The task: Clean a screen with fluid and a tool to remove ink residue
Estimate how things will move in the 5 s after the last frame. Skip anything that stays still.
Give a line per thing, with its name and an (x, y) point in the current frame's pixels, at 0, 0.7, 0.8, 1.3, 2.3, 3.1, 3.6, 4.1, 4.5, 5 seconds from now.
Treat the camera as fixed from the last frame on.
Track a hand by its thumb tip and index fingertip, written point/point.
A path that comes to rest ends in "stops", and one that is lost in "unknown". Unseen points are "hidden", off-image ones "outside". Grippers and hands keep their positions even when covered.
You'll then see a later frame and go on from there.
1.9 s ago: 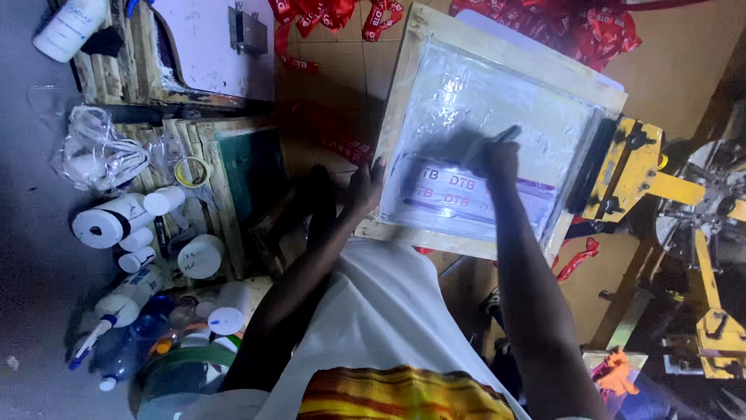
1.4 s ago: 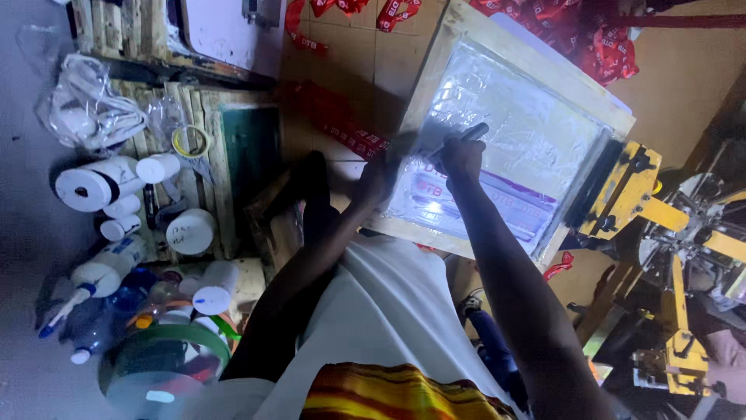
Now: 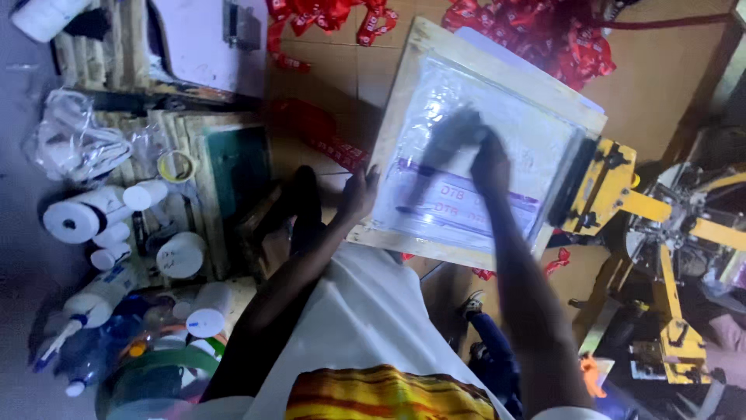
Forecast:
small dark squeegee: (483, 135) (497, 130) (465, 138) (556, 169) (449, 86) (416, 150) (467, 135) (529, 124) (531, 141) (496, 157)
right hand: (484, 155)/(486, 129) (495, 152)/(495, 129) (472, 160)/(469, 136) (556, 170)/(569, 166) (464, 105)/(447, 79) (417, 122)/(407, 123) (480, 107)/(459, 107) (538, 133)/(526, 118) (531, 159)/(538, 144) (505, 172)/(504, 156)

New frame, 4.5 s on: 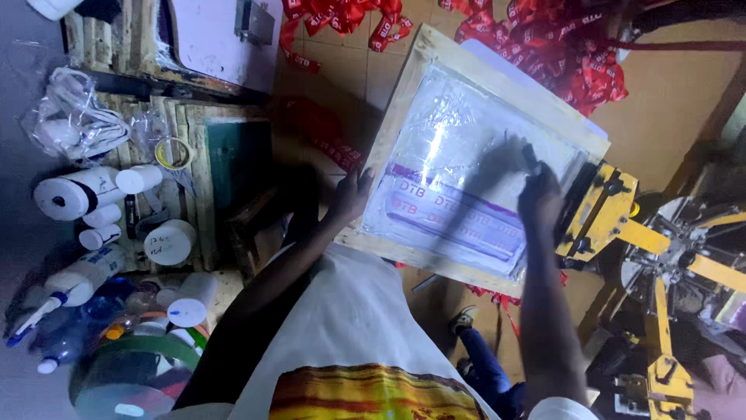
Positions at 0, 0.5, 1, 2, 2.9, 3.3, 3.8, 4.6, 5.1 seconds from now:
small dark squeegee: (529, 160) (492, 173) (473, 169) (540, 179) (473, 172) (568, 162) (479, 109) (428, 142) (403, 163)
right hand: (528, 178)/(536, 164) (500, 189)/(501, 173) (491, 192)/(489, 169) (530, 188)/(540, 177) (477, 193)/(483, 170) (568, 159)/(577, 157) (485, 133)/(489, 113) (437, 151)/(417, 148) (412, 159)/(395, 153)

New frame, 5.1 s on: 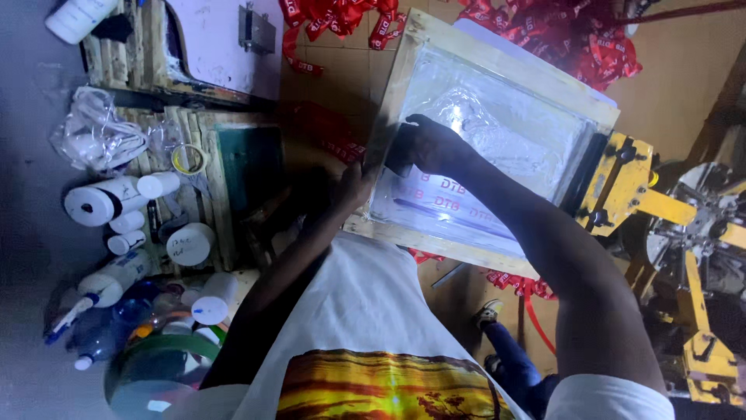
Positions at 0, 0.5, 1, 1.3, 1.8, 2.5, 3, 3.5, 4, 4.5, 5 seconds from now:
small dark squeegee: (403, 148) (493, 100) (517, 128) (529, 133) (431, 95) (392, 167) (389, 194) (471, 122) (554, 136) (582, 163) (587, 140)
left hand: (375, 160)/(368, 172) (373, 154)/(370, 162) (374, 155)/(369, 162) (377, 153)/(371, 161) (370, 167)/(372, 161) (377, 163)/(374, 165) (377, 154)/(374, 160) (374, 155)/(372, 165) (372, 165)/(371, 162) (371, 157)/(363, 172) (371, 154)/(365, 156)
right hand: (411, 144)/(395, 140) (500, 107)/(502, 97) (523, 151)/(519, 139) (539, 146)/(543, 134) (446, 93)/(423, 106) (392, 147)/(388, 148) (402, 189)/(391, 178) (486, 133)/(460, 120) (560, 136)/(573, 136) (585, 161)/(596, 169) (586, 144)/(582, 134)

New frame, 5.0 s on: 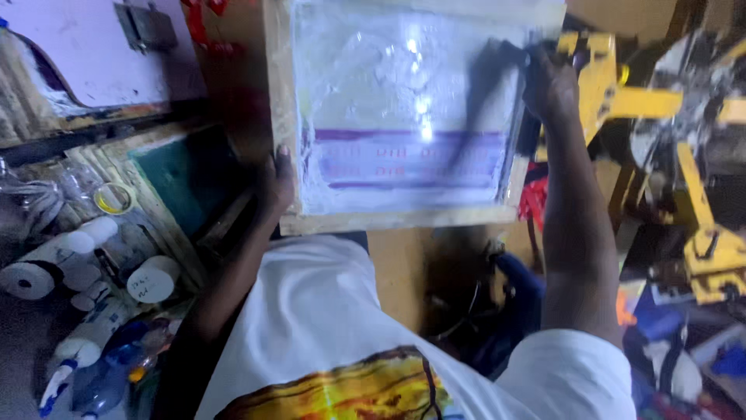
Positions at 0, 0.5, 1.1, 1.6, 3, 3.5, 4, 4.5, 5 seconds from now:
small dark squeegee: (529, 58) (513, 154) (478, 190) (407, 198) (444, 138) (436, 102) (506, 90) (507, 54) (334, 39)
left hand: (283, 149)/(284, 150) (285, 146)/(288, 157) (288, 146)/(293, 159) (293, 144)/(299, 155) (293, 149)/(299, 163) (291, 146)/(295, 159) (287, 147)/(290, 161) (290, 148)/(296, 162) (291, 148)/(295, 154)
right hand: (529, 64)/(522, 53) (503, 152)/(532, 145) (483, 189)/(490, 191) (393, 218)/(424, 202) (441, 150)/(452, 126) (440, 120)/(437, 101) (499, 86)/(516, 81) (500, 55)/(519, 49) (360, 63)/(337, 36)

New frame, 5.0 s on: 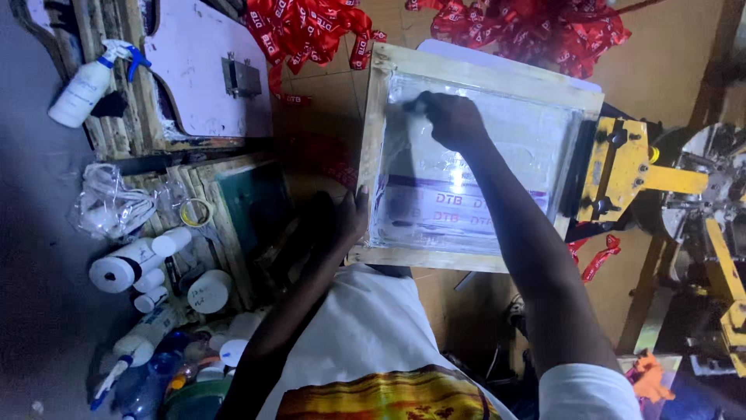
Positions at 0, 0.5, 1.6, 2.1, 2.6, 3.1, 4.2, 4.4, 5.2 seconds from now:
small dark squeegee: (420, 106) (455, 150) (462, 150) (573, 200) (547, 209) (558, 212) (549, 231) (468, 219) (553, 220)
left hand: (364, 187)/(362, 193) (366, 187)/(362, 191) (365, 187)/(357, 195) (358, 186)/(345, 184) (363, 179)/(349, 179) (392, 133)/(370, 146) (385, 133)/(363, 152) (388, 131)/(366, 148) (381, 136)/(359, 156)
right hand: (438, 125)/(422, 104) (456, 115)/(452, 124) (464, 172)/(466, 150) (568, 204)/(583, 198) (524, 223)/(533, 206) (558, 219)/(565, 211) (541, 235)/(551, 235) (471, 233)/(482, 226) (551, 222)/(559, 223)

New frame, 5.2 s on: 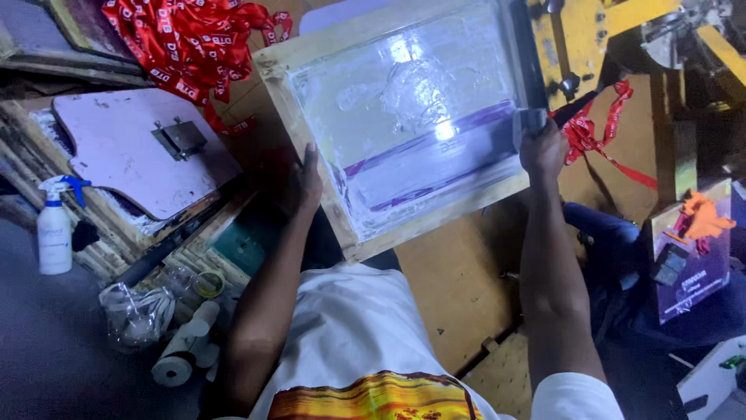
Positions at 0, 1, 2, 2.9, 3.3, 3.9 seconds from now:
small dark squeegee: (530, 127) (410, 131) (318, 144) (355, 217) (368, 204) (386, 92)
left hand: (315, 144)/(310, 167) (311, 143)/(310, 158) (320, 159)/(317, 155) (314, 147)/(310, 140) (326, 147)/(322, 136) (320, 154)/(315, 146)
right hand: (529, 130)/(538, 127) (410, 149)/(418, 141) (325, 143)/(309, 140) (353, 228)/(341, 228) (377, 189)/(347, 193) (406, 106)/(392, 92)

